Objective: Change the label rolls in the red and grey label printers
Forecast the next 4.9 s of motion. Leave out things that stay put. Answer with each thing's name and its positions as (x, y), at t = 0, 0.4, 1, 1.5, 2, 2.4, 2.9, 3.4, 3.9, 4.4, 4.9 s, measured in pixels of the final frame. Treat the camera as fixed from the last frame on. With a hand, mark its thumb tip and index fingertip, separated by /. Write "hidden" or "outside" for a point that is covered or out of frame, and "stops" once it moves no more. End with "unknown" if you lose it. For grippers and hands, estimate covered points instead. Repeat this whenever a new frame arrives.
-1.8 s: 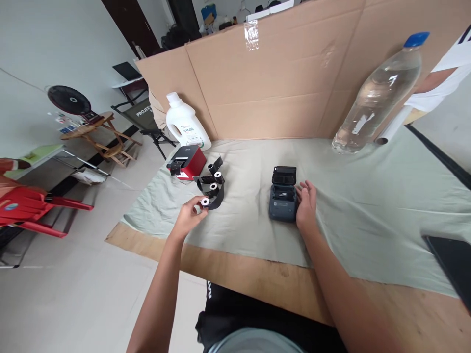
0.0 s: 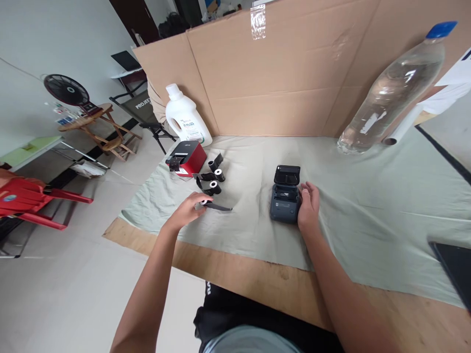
black label roll with white core: (215, 186) (215, 186) (226, 175) (279, 193) (284, 188) (284, 190) (285, 193) (285, 193) hidden hidden hidden
left hand: (205, 208)/(214, 201) (201, 197)/(205, 185) (229, 180)/(226, 169) (279, 202)/(273, 179) (282, 211)/(277, 192) (285, 216)/(280, 199) (282, 220)/(283, 206) (281, 220)/(284, 208) (285, 222)/(287, 217) (282, 228)/(286, 226) (275, 210)/(276, 198)
right hand: (305, 189)/(304, 183) (305, 189)/(304, 183) (297, 192)/(295, 180) (287, 200)/(276, 192) (291, 190)/(284, 184) (293, 192)/(286, 186) (300, 173)/(298, 167) (292, 180)/(290, 177) (293, 183)/(292, 179) (291, 197)/(290, 193) (286, 195)/(285, 187)

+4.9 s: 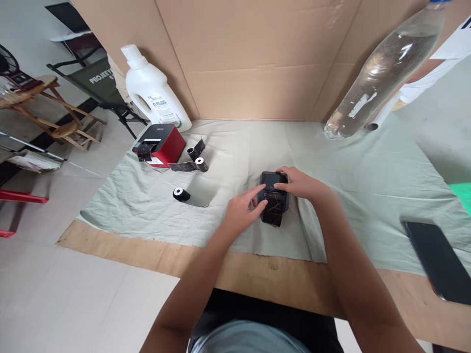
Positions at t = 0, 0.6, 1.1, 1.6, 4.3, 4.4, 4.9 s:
grey label printer: (273, 193) (273, 194) (282, 189) (322, 168) (346, 166) stops
red label printer: (161, 145) (161, 145) (161, 145) (161, 145) (271, 174) stops
left hand: (264, 200)/(265, 187) (268, 204)/(261, 184) (275, 216)/(270, 193) (272, 212)/(271, 199) (253, 178)/(251, 162) (253, 177)/(253, 163) (251, 184)/(258, 178)
right hand: (275, 183)/(274, 175) (267, 179)/(278, 168) (269, 189)/(286, 171) (308, 166)/(327, 146) (289, 173)/(289, 154) (294, 173)/(295, 155) (286, 185)/(296, 161)

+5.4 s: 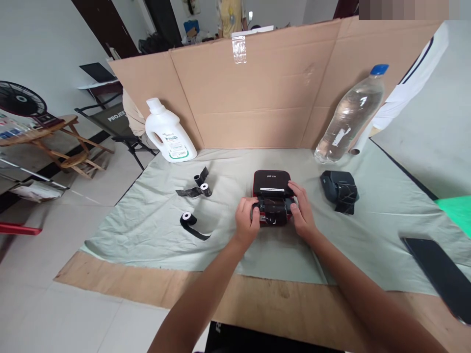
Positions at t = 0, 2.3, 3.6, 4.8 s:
red label printer: (272, 198) (260, 185) (271, 189) (273, 193)
black label roll with white core: (205, 189) (205, 189) (273, 186) hidden
left hand: (255, 206)/(260, 202) (247, 199)/(246, 191) (270, 213)/(277, 208) (268, 219)/(277, 218)
right hand: (292, 203)/(287, 185) (196, 183)/(197, 180) (273, 187)/(268, 184) (281, 188)/(281, 175)

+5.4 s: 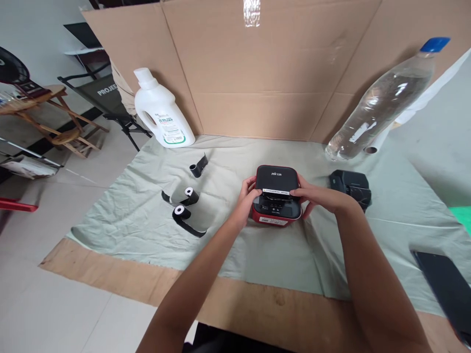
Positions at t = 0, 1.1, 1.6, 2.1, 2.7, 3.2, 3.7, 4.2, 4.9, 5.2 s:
grey label printer: (351, 186) (351, 186) (351, 186) (351, 186) (351, 186) (351, 186) (345, 188) (279, 195) (273, 203) (273, 204)
red label printer: (277, 195) (277, 196) (278, 196) (255, 178) (160, 155) (169, 159) stops
left hand: (261, 189)/(258, 178) (261, 192)/(258, 176) (257, 189)/(258, 179) (231, 178)/(235, 162) (139, 153)/(144, 149) (136, 153)/(141, 152) (261, 225)/(269, 220) (260, 212)/(262, 194) (252, 216)/(261, 200) (252, 216)/(262, 200)

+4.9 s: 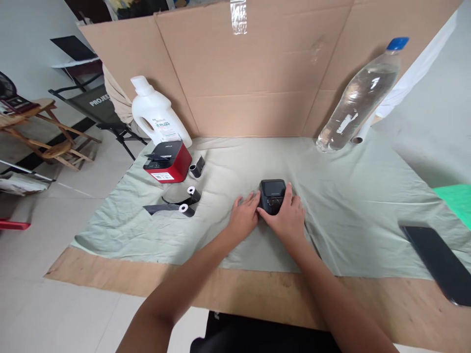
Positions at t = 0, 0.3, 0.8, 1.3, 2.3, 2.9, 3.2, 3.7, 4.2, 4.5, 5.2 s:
black label roll with white core: hidden hidden hidden hidden hidden (273, 189) (274, 188) (274, 185) (204, 195) (170, 238) (151, 242)
left hand: (254, 209)/(261, 194) (253, 209)/(262, 194) (255, 209)/(263, 192) (255, 208)/(264, 192) (257, 200)/(264, 190) (265, 195)/(262, 178) (268, 188)/(272, 184) (270, 189)/(276, 184) (201, 192)/(205, 187) (178, 235)/(171, 232) (163, 242)/(153, 236)
right hand: (261, 206)/(290, 184) (261, 205)/(290, 184) (295, 193)/(295, 177) (288, 194)/(294, 178) (284, 193)/(292, 177) (281, 197)/(293, 178) (283, 196)/(294, 178) (294, 191)/(296, 180) (297, 190)/(295, 182) (297, 190)/(295, 182) (288, 192)/(293, 183)

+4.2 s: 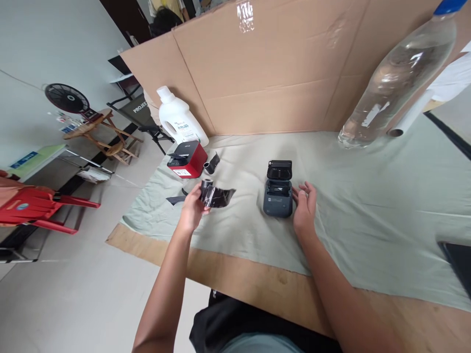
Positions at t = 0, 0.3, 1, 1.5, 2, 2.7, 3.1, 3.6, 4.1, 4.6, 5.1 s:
black label roll with white core: (199, 202) (199, 202) (199, 202) (199, 202) (199, 202) (214, 180) (274, 185) (273, 187) (284, 178) (278, 181) hidden
black label roll with white core: (207, 191) (179, 225) (166, 226) (185, 216) stops
left hand: (206, 188)/(212, 183) (188, 223)/(184, 220) (177, 227)/(171, 221) (194, 219)/(194, 212) (185, 204)/(192, 198) (211, 186)/(211, 179) (270, 190)/(265, 190) (263, 195)/(265, 196) (270, 204)/(271, 205) (272, 213)/(282, 212) (279, 216)/(286, 215)
right hand: (302, 191)/(304, 182) (302, 190)/(303, 182) (293, 192)/(301, 183) (292, 193)/(300, 184) (293, 193)/(301, 185) (280, 192)/(275, 186) (272, 189)/(266, 187) (268, 193)/(266, 190) (283, 182)/(275, 169) (281, 183)/(270, 178) (282, 176)/(276, 176)

